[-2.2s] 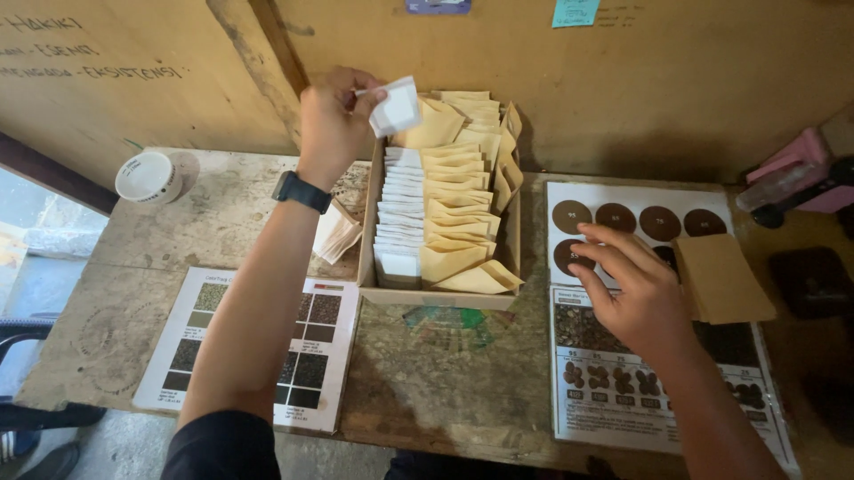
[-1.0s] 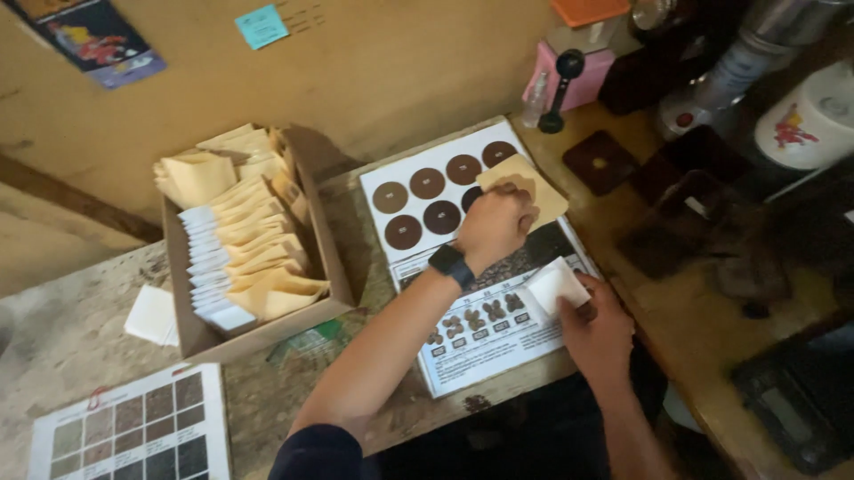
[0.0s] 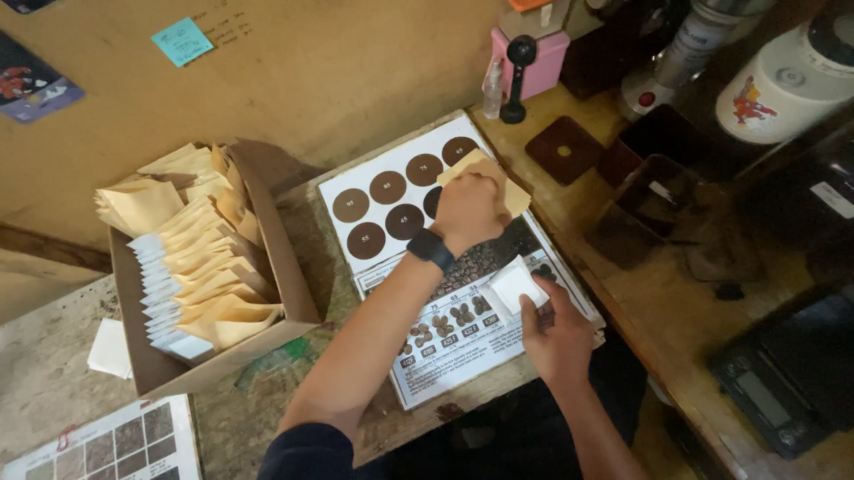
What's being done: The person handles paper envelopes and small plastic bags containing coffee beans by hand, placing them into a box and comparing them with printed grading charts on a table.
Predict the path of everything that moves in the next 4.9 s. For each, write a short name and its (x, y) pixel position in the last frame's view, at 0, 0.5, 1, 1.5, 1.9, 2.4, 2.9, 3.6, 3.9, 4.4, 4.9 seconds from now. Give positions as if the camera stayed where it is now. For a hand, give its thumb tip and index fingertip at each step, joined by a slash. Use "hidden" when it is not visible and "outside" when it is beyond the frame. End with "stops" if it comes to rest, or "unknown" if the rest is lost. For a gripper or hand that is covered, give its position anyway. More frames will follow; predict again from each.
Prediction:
small white sachet: (516, 287) (515, 287) (514, 286) (514, 286) (516, 286) (518, 289) (493, 301) (454, 319) (459, 312) (452, 307) (466, 298)
tan paper envelope: (487, 184) (487, 184) (486, 182) (480, 179) (462, 191) (386, 249) (386, 269) (407, 278) (393, 289) (379, 277) (386, 278)
left hand: (504, 220)/(489, 200) (510, 216)/(493, 196) (507, 213)/(497, 200) (503, 211)/(497, 205) (457, 208)/(461, 201) (399, 287)/(403, 282) (405, 302)/(407, 296) (424, 311)/(429, 305) (418, 313)/(426, 298) (406, 312)/(414, 312) (382, 291)/(364, 303)
right hand: (522, 300)/(533, 281) (522, 299)/(533, 280) (521, 298)/(531, 280) (521, 297)/(531, 279) (524, 299)/(533, 280) (519, 303)/(540, 274) (491, 300)/(503, 285) (445, 322)/(457, 306) (447, 311)/(468, 306) (418, 306)/(440, 298) (427, 297)/(453, 291)

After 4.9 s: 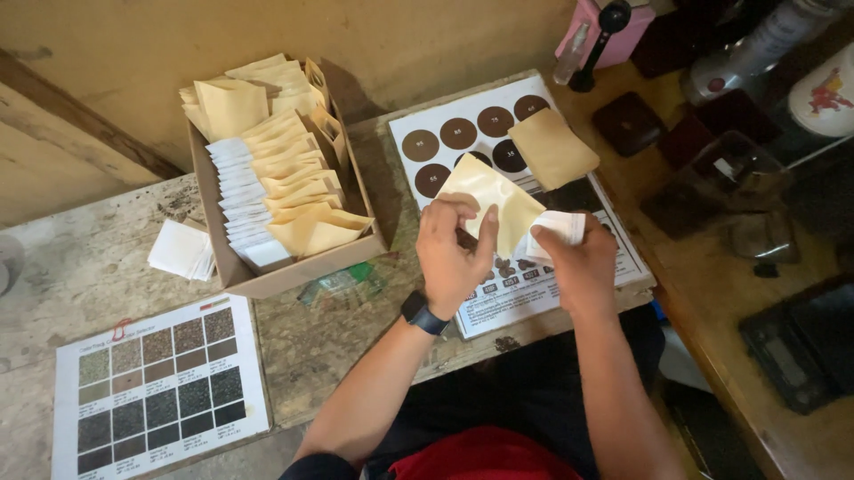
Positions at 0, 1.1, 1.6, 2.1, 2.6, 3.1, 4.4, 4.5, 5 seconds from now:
small white sachet: (556, 233) (480, 268) (549, 233) (562, 224) (571, 222) (570, 225) (539, 247) (541, 245) (550, 247)
tan paper envelope: (490, 203) (457, 227) (496, 194) (507, 191) (509, 194) (504, 208) (499, 206) (493, 212) (495, 218)
left hand: (496, 209)/(474, 219) (476, 231)/(502, 216) (488, 209)/(503, 237) (518, 248)/(506, 250) (507, 240)/(507, 245) (517, 249)/(520, 252) (511, 254)/(507, 256) (512, 259)/(509, 259) (520, 268)/(510, 265)
right hand: (521, 228)/(541, 227) (490, 262)/(484, 270) (524, 232)/(543, 228) (529, 220)/(550, 220) (532, 219)/(557, 209) (534, 217)/(557, 212) (530, 247)/(539, 251) (531, 244)/(540, 247) (528, 265)/(546, 252)

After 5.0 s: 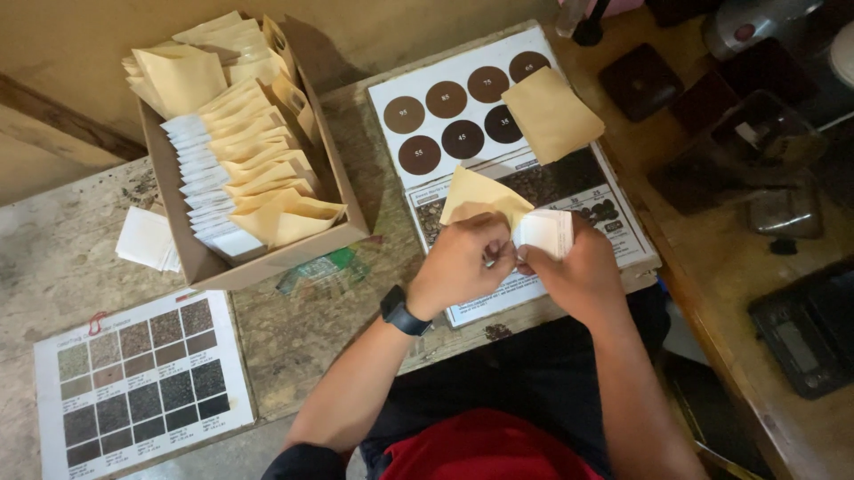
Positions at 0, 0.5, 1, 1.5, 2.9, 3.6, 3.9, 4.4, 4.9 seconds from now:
small white sachet: (544, 233) (547, 235) (554, 230) (551, 228) (544, 236) (549, 237) (548, 233) (527, 242) (477, 266)
tan paper envelope: (483, 201) (487, 210) (487, 214) (484, 212) (490, 210) (490, 209) (487, 208) (504, 212) (465, 212)
left hand: (511, 256)/(500, 254) (515, 258)/(504, 258) (514, 259)/(500, 262) (516, 258)/(499, 260) (514, 261)/(500, 259) (517, 255)/(506, 260) (522, 244)/(510, 255) (482, 202)/(513, 225) (476, 216)/(504, 209)
right hand: (520, 254)/(540, 238) (514, 248)/(536, 247) (525, 249)/(531, 236) (520, 243)/(532, 232) (531, 254)/(544, 255) (535, 248)/(546, 259) (534, 240)/(554, 248) (535, 238)/(542, 247) (492, 249)/(485, 247)

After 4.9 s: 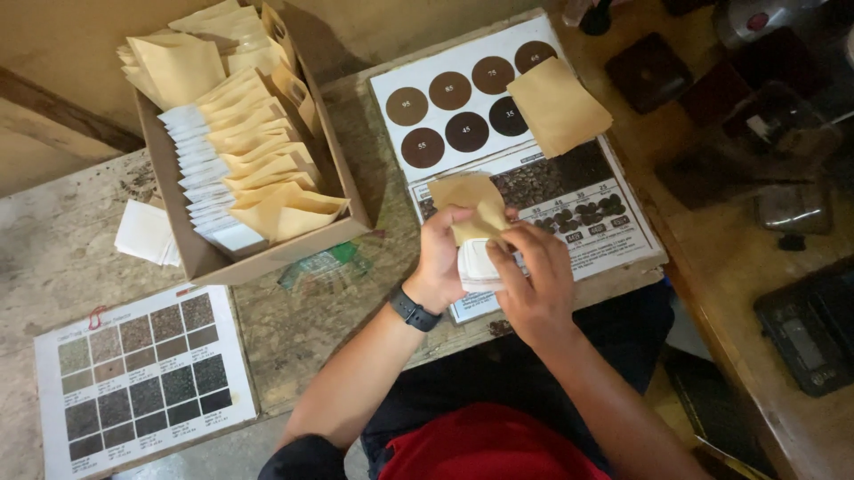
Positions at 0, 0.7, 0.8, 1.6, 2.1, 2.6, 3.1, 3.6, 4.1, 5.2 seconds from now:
small white sachet: (480, 261) (479, 254) (480, 253) (501, 239) (552, 214) (534, 211) (526, 213) (501, 230) (464, 250) (527, 228)
tan paper envelope: (468, 207) (459, 205) (460, 205) (465, 195) (492, 182) (478, 184) (472, 188) (479, 196) (450, 208) (500, 200)
left hand: (480, 211)/(508, 204) (467, 207)/(497, 192) (469, 206)/(497, 190) (459, 191)/(511, 217) (521, 228)/(510, 239) (511, 224)/(494, 229) (505, 225)/(497, 237) (460, 177)/(499, 195) (462, 206)/(478, 203) (527, 241)/(508, 238)
right hand: (496, 245)/(489, 243) (498, 240)/(477, 239) (498, 237)/(480, 237) (505, 233)/(499, 228) (538, 219)/(541, 235) (527, 217)/(525, 248) (520, 218)/(519, 253) (514, 232)/(506, 221) (485, 245)/(476, 233) (534, 247)/(522, 222)

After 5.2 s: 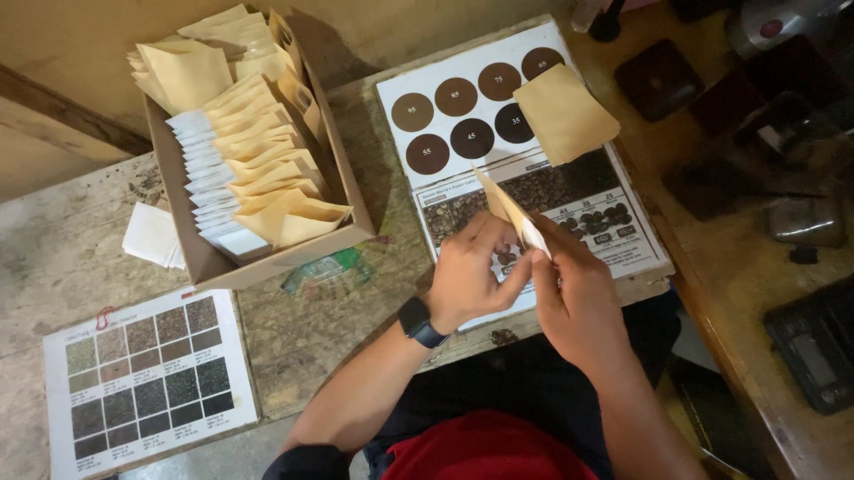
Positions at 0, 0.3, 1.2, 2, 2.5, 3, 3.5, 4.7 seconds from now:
tan paper envelope: (506, 209) (508, 208) (507, 224) (451, 291) (275, 197) (194, 49) (111, 55) (155, 102)
left hand: (532, 251)/(513, 247) (517, 247)/(505, 263) (520, 261)/(517, 283) (438, 308)/(420, 291) (216, 224)/(227, 201) (149, 86)/(165, 72) (168, 138)/(188, 117) (160, 151)/(200, 134)
right hand: (540, 257)/(527, 231) (526, 252)/(518, 222) (528, 251)/(528, 255) (510, 276)/(486, 292) (299, 184)/(300, 171) (211, 38)/(217, 35) (120, 38)/(127, 38) (182, 98)/(171, 103)

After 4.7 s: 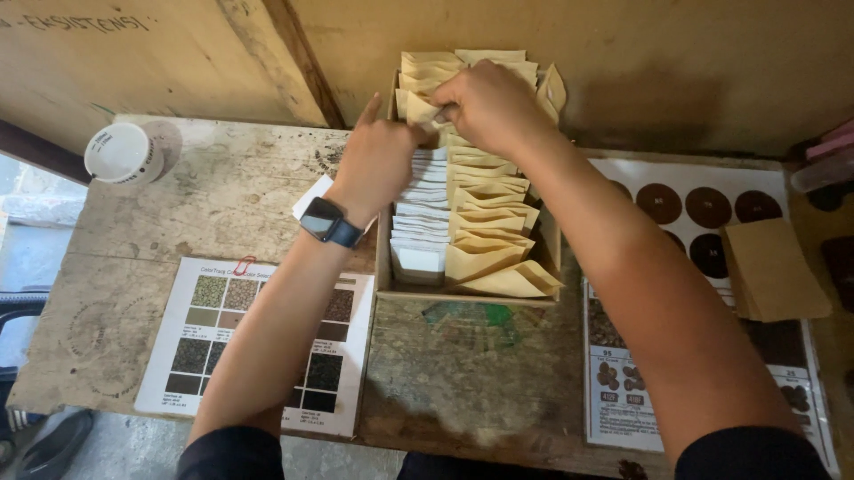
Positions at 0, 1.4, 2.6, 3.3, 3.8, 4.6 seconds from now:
small white sachet: hidden hidden (427, 122) (721, 354) (781, 412) (787, 414)
left hand: (393, 149)/(432, 147) (404, 147)/(423, 156) (395, 105)/(415, 103) (729, 386)/(754, 334) (789, 341)/(779, 336) (773, 312)/(770, 289)
right hand: (450, 117)/(436, 116) (446, 118)/(466, 131) (465, 115)/(438, 96) (689, 364)/(712, 375) (783, 426)/(785, 437) (786, 422)/(780, 431)

